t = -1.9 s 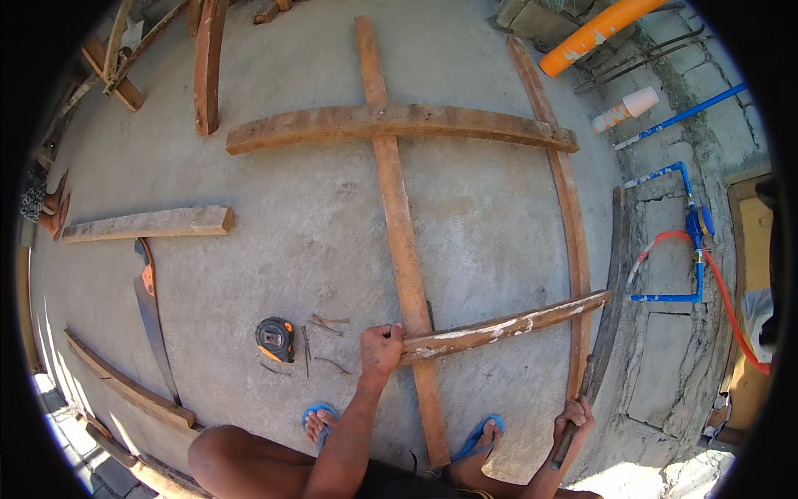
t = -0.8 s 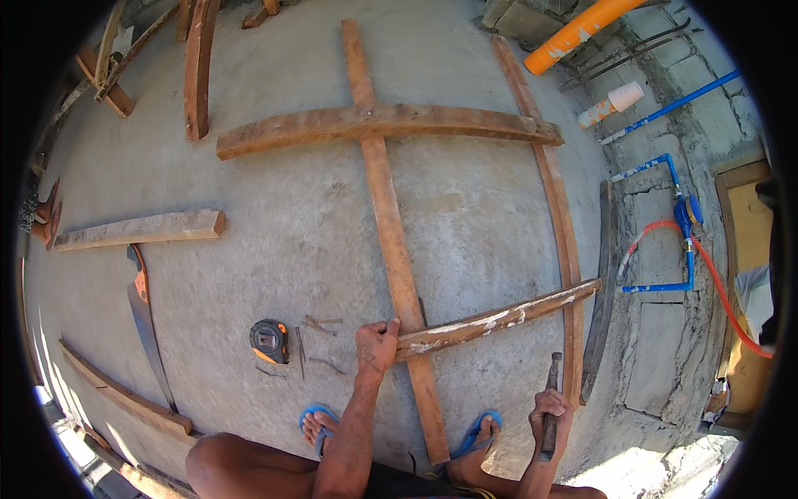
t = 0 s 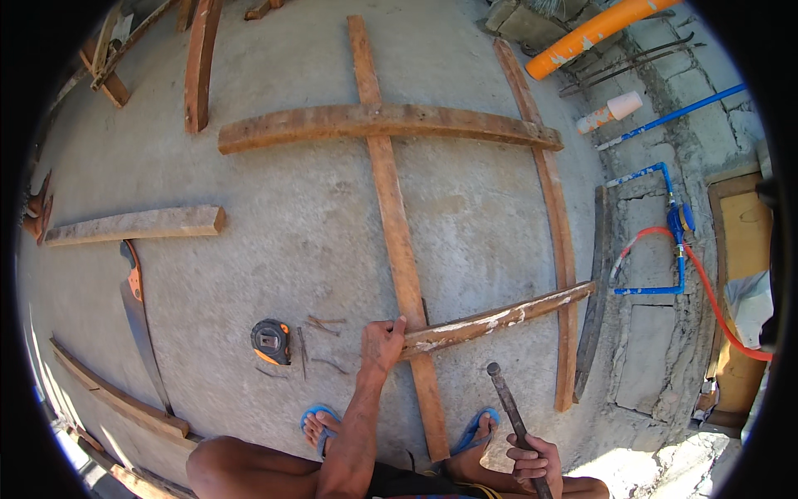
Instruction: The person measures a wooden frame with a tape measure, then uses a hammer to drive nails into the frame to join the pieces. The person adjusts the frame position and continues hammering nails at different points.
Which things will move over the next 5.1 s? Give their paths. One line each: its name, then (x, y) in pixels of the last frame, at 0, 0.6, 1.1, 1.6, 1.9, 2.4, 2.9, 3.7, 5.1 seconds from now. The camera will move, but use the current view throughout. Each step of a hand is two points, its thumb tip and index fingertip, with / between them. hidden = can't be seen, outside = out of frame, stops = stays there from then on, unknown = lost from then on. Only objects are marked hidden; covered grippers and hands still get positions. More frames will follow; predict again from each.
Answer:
claw hammer: (516, 424) (590, 416) (493, 392) (453, 417) (441, 433) (484, 441) (439, 425) (489, 425) (634, 469)
left hand: (402, 319)/(397, 333) (388, 311)/(389, 312) (388, 315)/(387, 319) (394, 313)/(391, 328) (400, 319)/(396, 333) (391, 317)/(394, 327) (392, 314)/(386, 324) (395, 319)/(394, 330) (378, 322)/(374, 300)
right hand: (528, 433)/(517, 438) (562, 448)/(555, 431) (484, 420)/(488, 414) (453, 432)/(457, 414) (454, 446)/(457, 427) (482, 449)/(489, 431) (448, 439)/(454, 420) (488, 445)/(494, 434) (592, 473)/(580, 440)

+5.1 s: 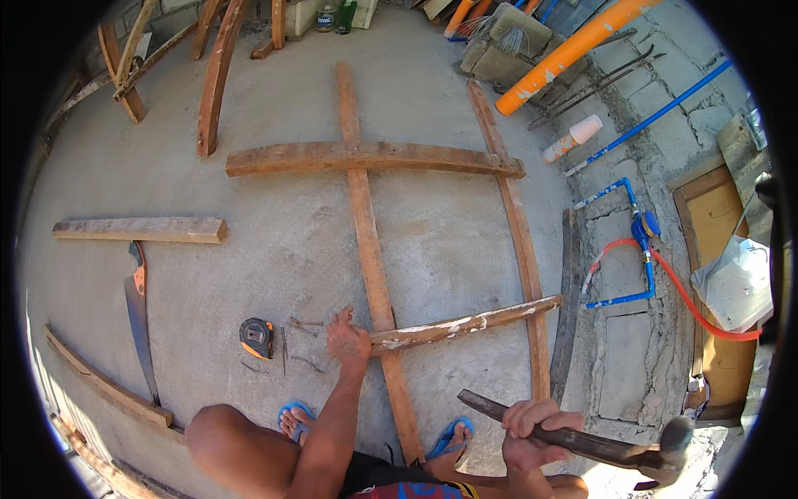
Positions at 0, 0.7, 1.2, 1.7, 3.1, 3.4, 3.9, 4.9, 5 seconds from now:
claw hammer: (596, 445) (455, 376) (449, 384) (464, 377) (620, 447) (476, 368) (469, 381) hidden hidden
left hand: (353, 329)/(350, 309) (353, 329)/(341, 305) (357, 330)/(361, 309) (353, 321)/(358, 304) (350, 329)/(347, 312) (349, 321)/(346, 305) (351, 322)/(351, 306) (430, 417)/(406, 403) (426, 419)/(402, 405)
right hand: (547, 449)/(533, 419) (448, 396)/(462, 394) (455, 410)/(465, 408) (469, 410)/(477, 400) (515, 428)/(507, 412) (472, 412)/(482, 416) (468, 417)/(479, 420) (527, 395)/(549, 381) (531, 392)/(553, 380)

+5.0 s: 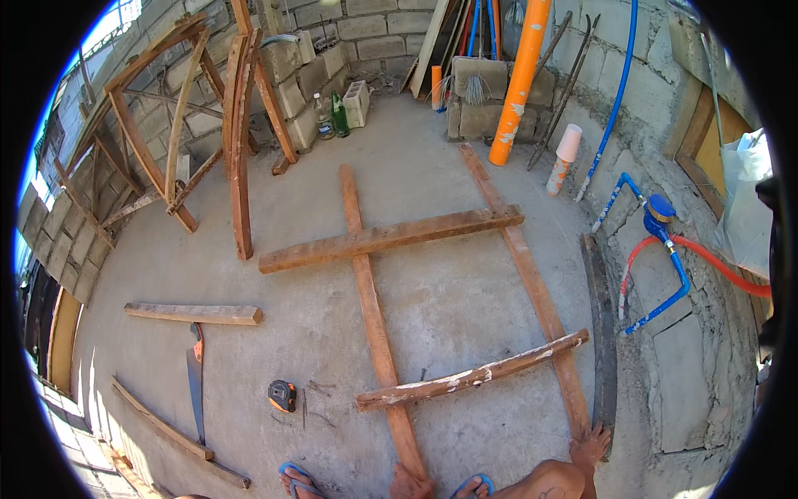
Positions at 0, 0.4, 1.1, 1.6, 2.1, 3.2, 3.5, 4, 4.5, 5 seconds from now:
wooden frame with two crosspieces: (372, 318) (333, 304) (339, 277) stops
dark weathered wooden stick: (181, 450) (181, 450) (181, 450) (181, 450) (181, 450) (181, 450) (181, 450) (181, 450) (181, 450) (181, 475)
left hand: (439, 476)/(417, 462) (351, 469)/(322, 455) (365, 457)/(343, 449) (354, 459)/(331, 440) (355, 456)/(329, 439) (311, 421)/(307, 421) outside/(361, 498) (231, 433)/(185, 410) (229, 478)/(228, 489) outside
right hand: (575, 442)/(598, 425) (507, 477)/(528, 464) (522, 449)/(534, 428) (511, 450)/(524, 436) (507, 459)/(530, 446) (531, 453)/(547, 446) (591, 460)/(604, 453) (505, 437)/(506, 417) (487, 406)/(474, 390) (281, 404)/(272, 388)

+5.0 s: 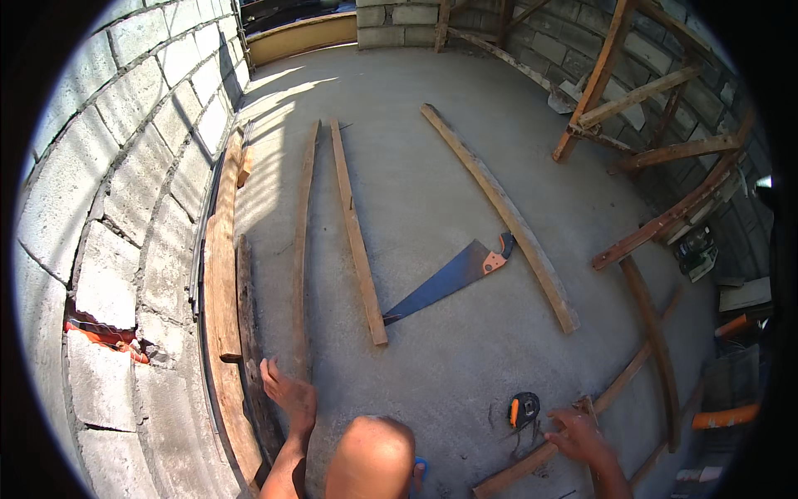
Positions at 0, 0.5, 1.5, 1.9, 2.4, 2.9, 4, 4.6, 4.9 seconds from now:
light wooden plank with protruding nails: (354, 235) (345, 227) (347, 293) (338, 301) (360, 302) (425, 333) (638, 338) (574, 435) (559, 392)
left hand: (311, 380)/(281, 358) (399, 323)/(363, 305) (394, 409)/(363, 383) (380, 415)/(350, 398) (391, 364)/(369, 352) (406, 361)/(402, 361) (743, 301)/(726, 274) (546, 456)/(546, 432) (552, 408)/(540, 390)
right hand: (547, 439)/(552, 417) (463, 424)/(465, 408) (464, 462)/(467, 449) (482, 461)/(484, 450) (486, 456)/(497, 436) (465, 457)/(476, 423) (505, 477)/(538, 455) (602, 465)/(600, 467) (603, 467)/(602, 469)

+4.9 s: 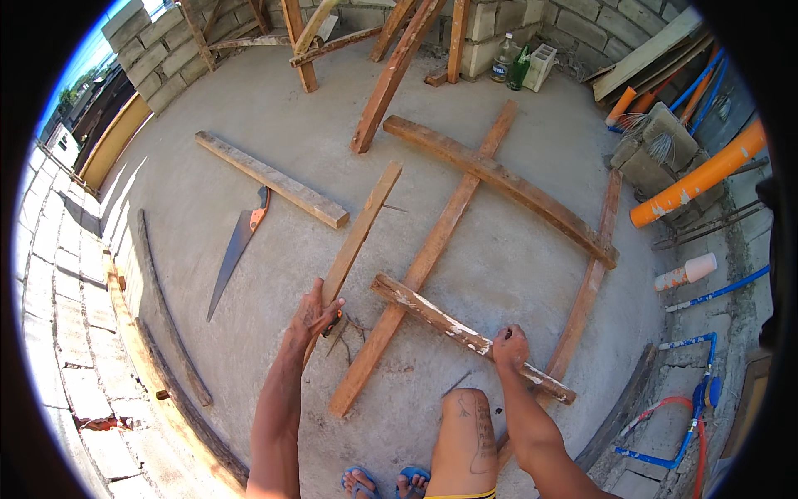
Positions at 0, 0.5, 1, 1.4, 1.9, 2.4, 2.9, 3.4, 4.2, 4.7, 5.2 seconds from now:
light wooden plank with protruding nails: (330, 287) (343, 328) (333, 346) (331, 353) (343, 339) (329, 339) (379, 394) (318, 344) (347, 308) (327, 329) (317, 355)
left hand: (342, 303)/(325, 293) (347, 329)/(324, 311) (352, 356)/(329, 332) (252, 400)/(235, 386) (309, 437)/(293, 416) (282, 459)/(266, 439) (279, 483)/(264, 464) (303, 470)/(281, 447) (290, 418)/(282, 392) (246, 392)/(237, 357) (305, 397)/(295, 378)
right hand: (505, 330)/(508, 332) (505, 331)/(507, 331) (503, 329)/(508, 331) (498, 323)/(506, 329) (435, 354)/(446, 343) (300, 351)/(320, 344) (344, 428)/(335, 411) (306, 361)/(324, 344) (528, 349)/(544, 334) (472, 352)/(490, 319) (460, 338)/(465, 314)

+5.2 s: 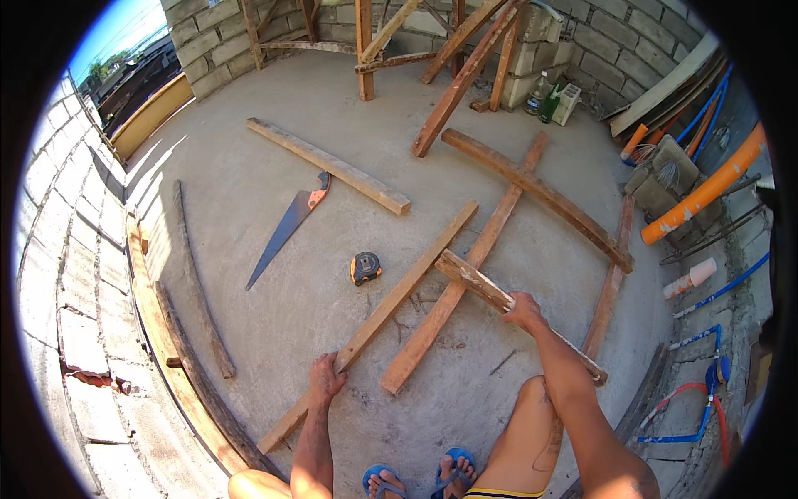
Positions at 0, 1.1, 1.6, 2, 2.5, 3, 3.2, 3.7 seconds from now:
claw hammer: hidden hidden hidden hidden hidden outside (625, 445) (579, 412)
wooden frame with two crosspieces: (494, 227) (514, 244) (501, 236) stops
light wooden plank with protruding nails: (369, 329) (390, 347) (383, 279) (433, 311) (427, 328) (429, 336) (416, 345) (368, 355)
left hand: (347, 375)/(338, 354) (367, 385)/(366, 377) (304, 366)/(301, 356) (353, 385)/(352, 372) (362, 390)/(342, 361) (421, 351)/(411, 325) (413, 365)/(409, 333) (392, 360)/(393, 331)
right hand: (505, 322)/(509, 301) (537, 345)/(539, 330) (535, 309)/(546, 295) (556, 490)/(563, 487) (447, 498)/outside outside (615, 461)/(617, 454) (565, 461)/(569, 442)

